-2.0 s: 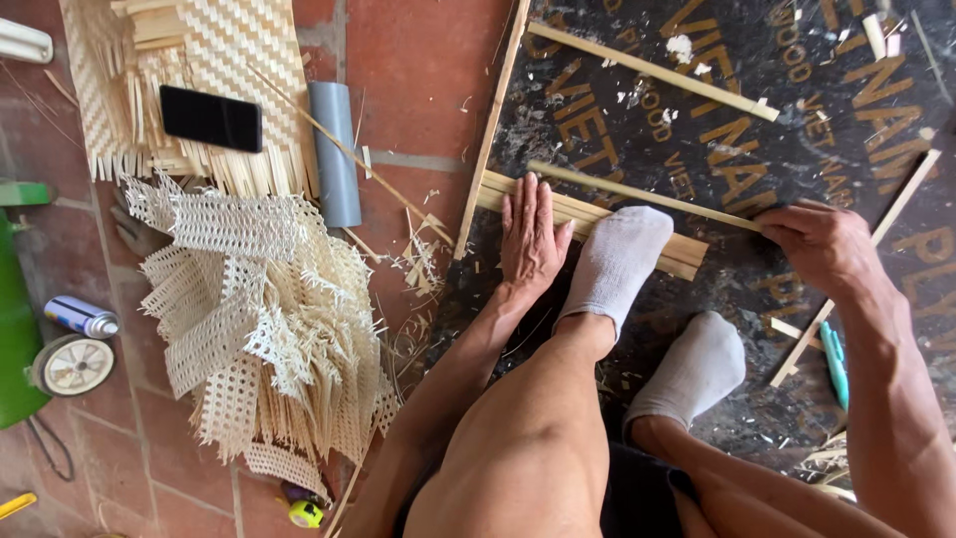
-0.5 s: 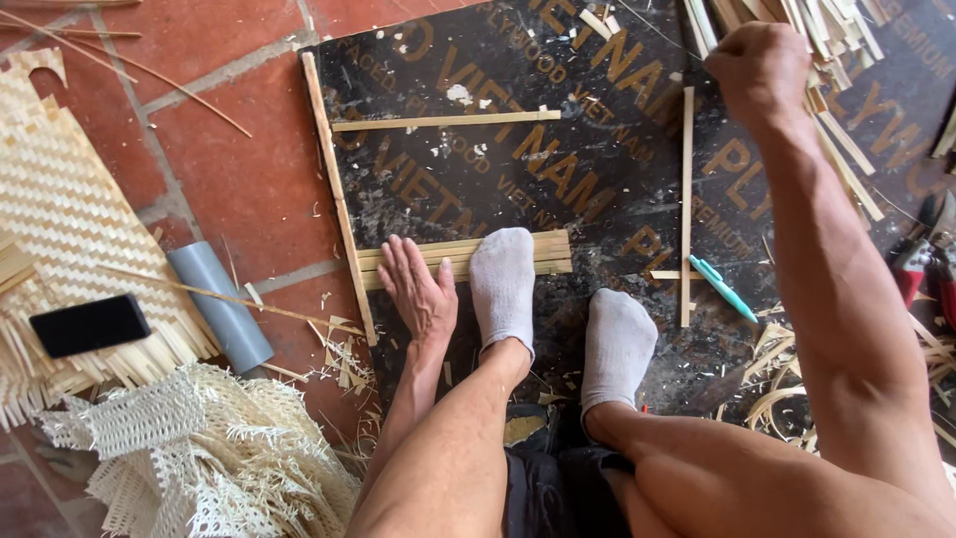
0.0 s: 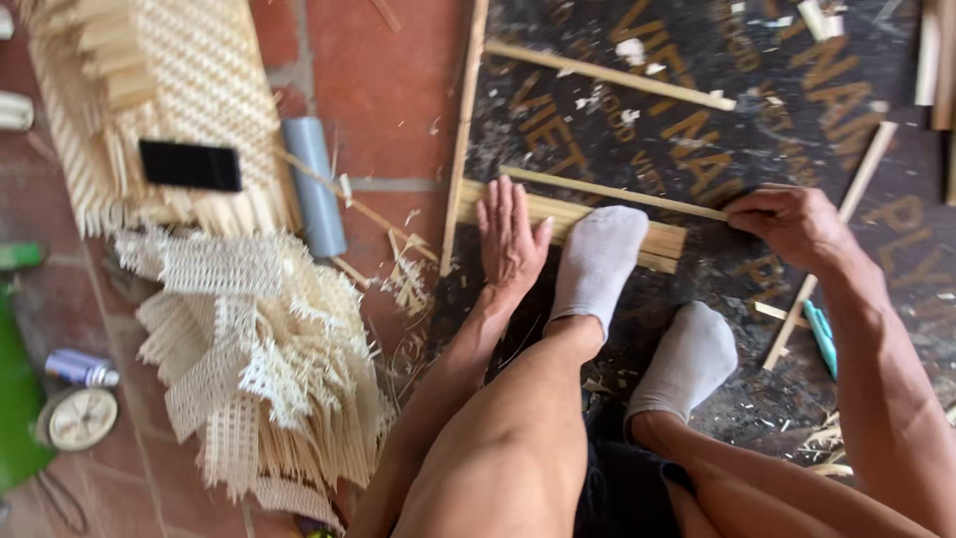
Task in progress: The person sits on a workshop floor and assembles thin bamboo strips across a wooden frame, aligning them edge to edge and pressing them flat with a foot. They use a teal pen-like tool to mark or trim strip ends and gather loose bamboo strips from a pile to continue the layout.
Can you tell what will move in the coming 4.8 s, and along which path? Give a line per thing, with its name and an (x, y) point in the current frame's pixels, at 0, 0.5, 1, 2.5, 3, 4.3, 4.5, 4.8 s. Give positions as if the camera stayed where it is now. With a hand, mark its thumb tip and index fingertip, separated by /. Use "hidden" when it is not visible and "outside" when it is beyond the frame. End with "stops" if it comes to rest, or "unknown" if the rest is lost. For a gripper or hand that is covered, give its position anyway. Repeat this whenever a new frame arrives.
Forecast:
thin bamboo strip: (615, 193) (596, 193) (607, 164) (574, 194) (567, 207) (575, 199) stops
thin bamboo strip: hidden hidden (604, 161) (638, 111) (638, 111) (589, 187) (588, 186) (576, 190)
right hand: (737, 219)/(731, 206) (704, 230)/(697, 205) (705, 209)/(707, 193) (672, 213)/(672, 208) (677, 223)/(681, 222) (709, 200)/(705, 199) (708, 200)/(691, 197) (692, 202)/(671, 201)

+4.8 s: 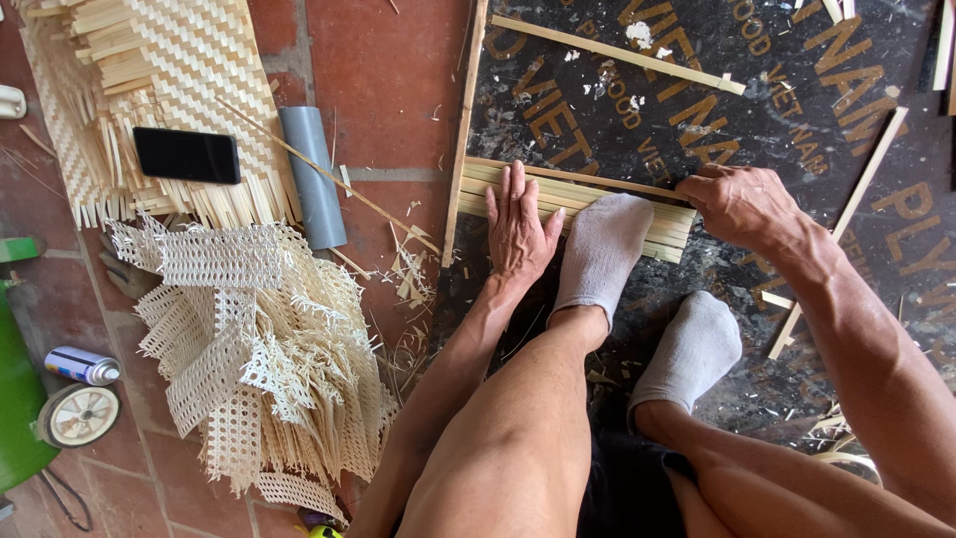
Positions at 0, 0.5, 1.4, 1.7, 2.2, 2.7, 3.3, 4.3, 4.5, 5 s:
thin bamboo strip: hidden hidden hidden hidden (620, 168) (631, 144) (576, 177) stops
thin bamboo strip: hidden hidden hidden hidden hidden hidden hidden hidden (922, 38) (598, 157)
left hand: (562, 212)/(531, 177) (556, 219)/(522, 178) (548, 223)/(520, 184) (560, 208)/(527, 173) (565, 201)/(533, 169) (567, 201)/(532, 165) (563, 208)/(525, 168) (560, 203)/(530, 163) (561, 198)/(531, 160) (565, 188)/(533, 155)
right hand: (697, 190)/(676, 189) (684, 218)/(684, 210) (945, 88)/(928, 114) (948, 69)/outside (759, 158)/(752, 165) (761, 174)/(756, 161) (685, 202)/(687, 193) (908, 103)/(924, 94) (872, 115)/(873, 103) (723, 159)/(699, 162)

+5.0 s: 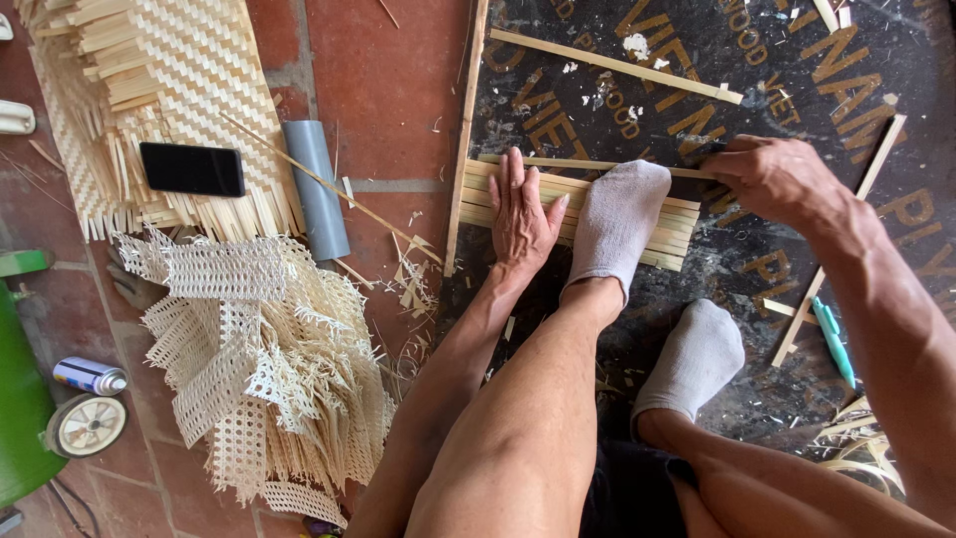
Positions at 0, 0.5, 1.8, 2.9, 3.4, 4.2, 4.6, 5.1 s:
thin bamboo strip: (597, 166) (577, 179) (582, 179) hidden hidden hidden hidden hidden
thin bamboo strip: hidden hidden (651, 126) (581, 171) (584, 172) (584, 172) hidden hidden
thin bamboo strip: hidden hidden hidden hidden hidden (634, 119) (579, 146) (595, 138)
left hand: (564, 196)/(532, 164) (561, 205)/(521, 168) (558, 188)/(528, 164) (556, 191)/(517, 155) (547, 192)/(510, 155) (562, 182)/(526, 145) stops
right hand: (722, 167)/(698, 170) (688, 197)/(690, 188) (774, 149)/(769, 138) (694, 190)/(696, 188) (922, 125)/outside (716, 153)/(709, 137) (633, 151)/(627, 145) (650, 143)/(642, 138)

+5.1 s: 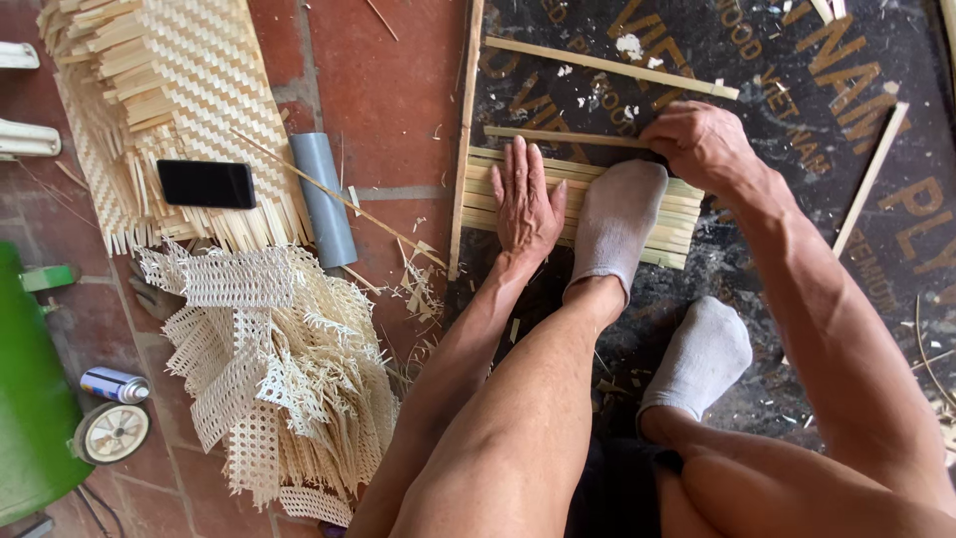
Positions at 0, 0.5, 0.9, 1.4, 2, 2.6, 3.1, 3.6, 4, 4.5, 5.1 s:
thin bamboo strip: (595, 139) (580, 152) (584, 163) (587, 164) (587, 160) (587, 160) (587, 160) (587, 160) (587, 160) hidden hidden
thin bamboo strip: hidden hidden hidden hidden hidden hidden outside (648, 149) (648, 138) (587, 143) (588, 156)
right hand: (651, 141)/(643, 137) (637, 149)/(631, 141) (698, 179)/(701, 173) (693, 183)/(697, 178) (952, 179)/outside (942, 191)/outside outside (776, 153)/(777, 147) (775, 155)/(777, 146) (693, 144)/(693, 141) (731, 167)/(730, 152)

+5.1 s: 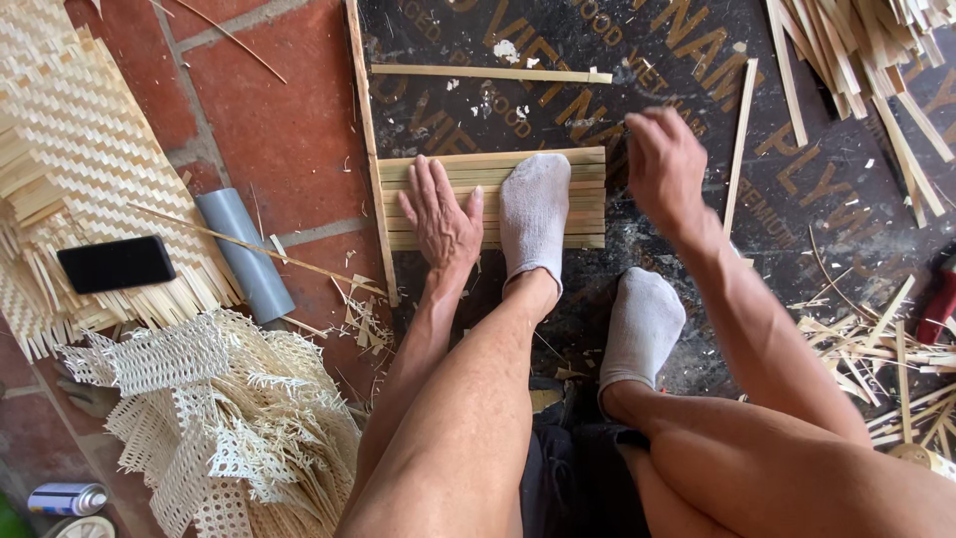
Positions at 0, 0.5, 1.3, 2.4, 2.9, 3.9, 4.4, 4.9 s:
thin bamboo strip: hidden hidden hidden outside (542, 81) (487, 148) stops
left hand: (476, 189)/(429, 160) (473, 190)/(429, 159) (472, 190)/(440, 163) (490, 172)/(445, 143) (492, 164)/(446, 134) (486, 173)/(437, 147) (480, 180)/(437, 150) (480, 168)/(463, 136)
right hand: (619, 138)/(615, 125) (574, 215)/(588, 164) (783, 111)/(797, 112) (812, 116)/(818, 127) (679, 101)/(653, 95) (593, 144)/(589, 139) (855, 74)/(871, 79) (894, 81)/(885, 86)

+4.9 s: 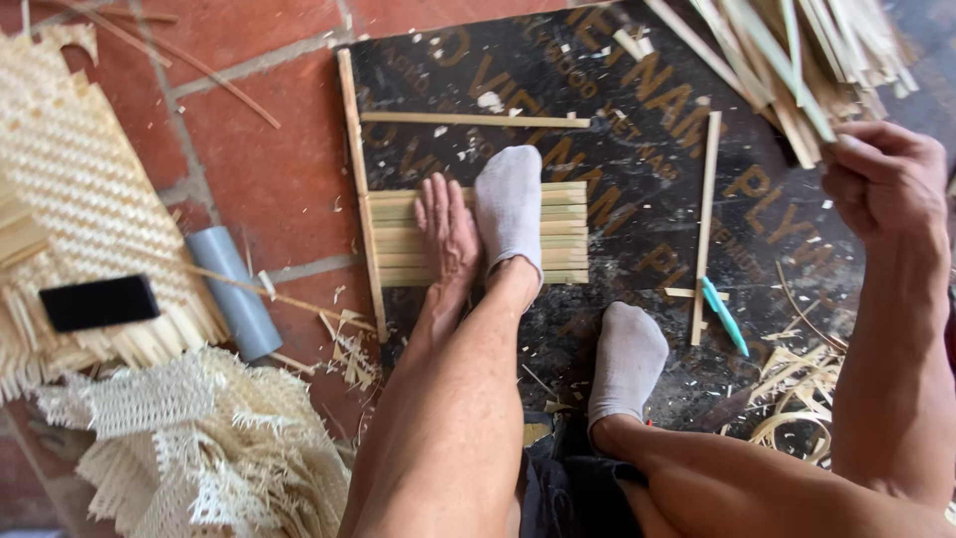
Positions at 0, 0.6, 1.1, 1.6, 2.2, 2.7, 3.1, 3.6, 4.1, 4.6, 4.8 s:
thin bamboo strip: (783, 67) (520, 156) (483, 174) (476, 181) (474, 179) (474, 179) (474, 179) hidden hidden hidden hidden
thin bamboo strip: hidden hidden hidden hidden hidden hidden (532, 127) (478, 160) (476, 161) (477, 167) (478, 169)
right hand: (838, 134)/(831, 138) (627, 152)/(613, 144) (579, 164)/(566, 156) (583, 165)/(583, 162) (757, 100)/(776, 89) (773, 39)/(772, 54) (627, 124)/(623, 120) (541, 144)/(535, 147) (545, 148)/(535, 139) (543, 160)/(540, 151) (542, 162)/(540, 158)

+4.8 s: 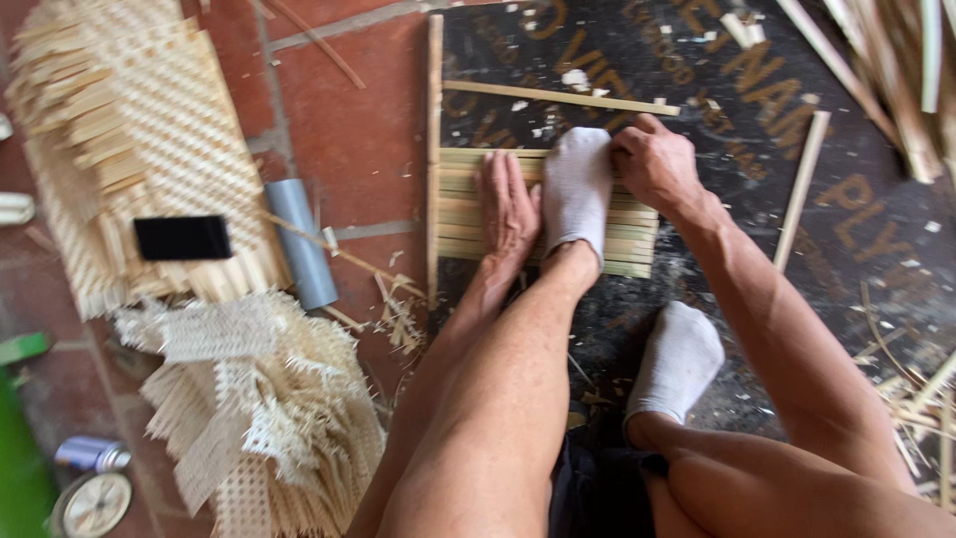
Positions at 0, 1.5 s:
right hand: (616, 152)/(614, 148) (717, 138)/(708, 125)

